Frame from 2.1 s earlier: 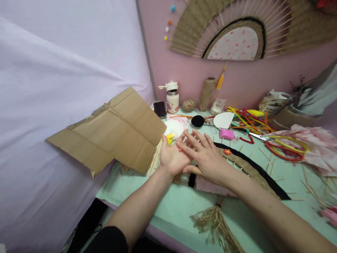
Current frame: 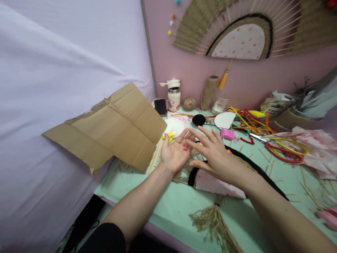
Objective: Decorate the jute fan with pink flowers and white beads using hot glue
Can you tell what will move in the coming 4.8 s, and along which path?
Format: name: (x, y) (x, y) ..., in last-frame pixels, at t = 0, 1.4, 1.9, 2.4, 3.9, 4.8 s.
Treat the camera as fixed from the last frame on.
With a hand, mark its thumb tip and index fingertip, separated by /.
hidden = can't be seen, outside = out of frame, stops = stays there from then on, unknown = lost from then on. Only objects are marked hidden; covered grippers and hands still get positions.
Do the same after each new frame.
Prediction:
left hand: (167, 132)/(186, 128) (169, 132)/(190, 129) (171, 132)/(192, 131) (154, 125)/(169, 123) (162, 127)/(171, 127) (168, 130)/(173, 130)
right hand: (188, 161)/(185, 142) (188, 151)/(182, 148) (186, 152)/(181, 150) (188, 150)/(183, 145) (189, 150)/(184, 148) (189, 150)/(185, 148)

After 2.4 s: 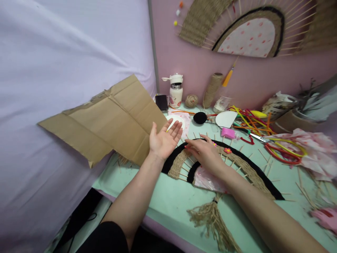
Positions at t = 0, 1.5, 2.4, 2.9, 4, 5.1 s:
small clear plastic bag of red clay: hidden hidden hidden hidden (213, 145) (213, 154)
left hand: (155, 121)/(171, 119) (163, 123)/(173, 123) (169, 126)/(175, 126) (172, 126)/(177, 127) (200, 142)/(198, 147) (205, 148)/(205, 153)
right hand: (189, 147)/(183, 142) (190, 148)/(184, 145) (190, 148)/(185, 145) (197, 144)/(192, 138) (214, 143)/(223, 149) (206, 153)/(212, 155)

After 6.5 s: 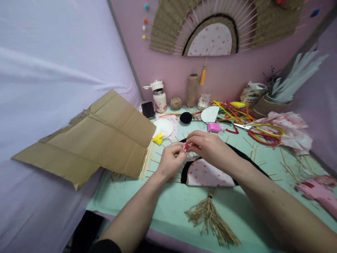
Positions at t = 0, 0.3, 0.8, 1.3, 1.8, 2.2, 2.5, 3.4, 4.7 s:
small clear plastic bag of red clay: (189, 151) (190, 153) (203, 173) (211, 191) stops
small red clay petal: hidden (189, 148) (196, 140) (190, 149) (181, 145) hidden hidden hidden hidden
left hand: (185, 151)/(184, 159) (187, 155)/(184, 162) (199, 172)/(196, 178) (189, 144)/(193, 152) (180, 139)/(181, 143) (173, 134)/(174, 138) (173, 138)/(170, 133) (171, 138)/(177, 131) (150, 133)/(170, 126)
right hand: (190, 145)/(187, 147) (190, 148)/(188, 151) (197, 140)/(196, 142) (190, 148)/(189, 152) (191, 142)/(187, 138) (192, 140)/(189, 139) (192, 141)/(188, 139) (187, 146)/(181, 147) (174, 170)/(167, 147)

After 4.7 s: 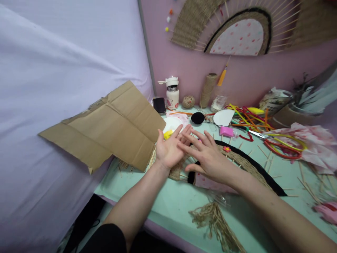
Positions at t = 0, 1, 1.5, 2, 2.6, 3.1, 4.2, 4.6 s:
left hand: (162, 127)/(184, 124) (165, 128)/(187, 125) (165, 128)/(186, 125) (169, 129)/(190, 128) (167, 129)/(188, 127) (169, 130)/(187, 128) (151, 124)/(166, 121) (155, 125)/(167, 123)
right hand: (183, 168)/(178, 145) (184, 170)/(177, 146) (184, 167)/(180, 141) (183, 166)/(180, 140) (181, 174)/(175, 147) (182, 171)/(177, 142) (188, 146)/(185, 141) (186, 149)/(181, 146)

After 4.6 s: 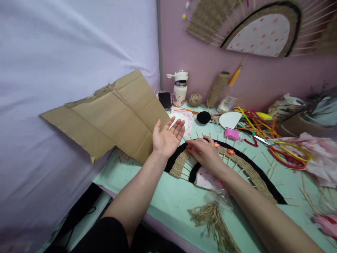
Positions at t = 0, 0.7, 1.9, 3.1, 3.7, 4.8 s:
left hand: (161, 119)/(174, 118) (163, 120)/(174, 120) (185, 128)/(185, 131) (188, 149)/(187, 149) (188, 149)/(186, 149) (187, 147)/(188, 147)
right hand: (190, 147)/(185, 144) (190, 148)/(183, 144) (201, 146)/(193, 143) (201, 156)/(192, 153) (199, 158)/(191, 153) (202, 156)/(190, 146)

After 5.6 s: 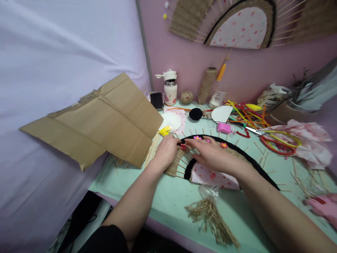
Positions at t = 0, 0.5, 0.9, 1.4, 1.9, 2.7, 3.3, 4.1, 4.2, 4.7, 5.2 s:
small clear plastic bag of red clay: (210, 190) (211, 184) (211, 155) (214, 150) (214, 149) (199, 144) (195, 145) (194, 145) (194, 145) (194, 143) (192, 142)
left hand: (180, 146)/(182, 145) (220, 184)/(215, 174) (206, 150)/(202, 154) (203, 152)/(203, 154) (205, 151)/(202, 152) (193, 143)/(193, 146) (191, 142)/(190, 145) (192, 139)/(188, 140) (193, 139)/(188, 141) (194, 137)/(189, 140) (191, 137)/(186, 139)
right hand: (196, 153)/(185, 144) (207, 140)/(201, 134) (211, 135)/(204, 130) (224, 154)/(219, 141) (218, 140)/(214, 142) (203, 138)/(206, 141) (204, 143)/(194, 144) (198, 143)/(197, 142) (199, 142)/(198, 143) (196, 140)/(195, 143) (194, 139)/(196, 137)

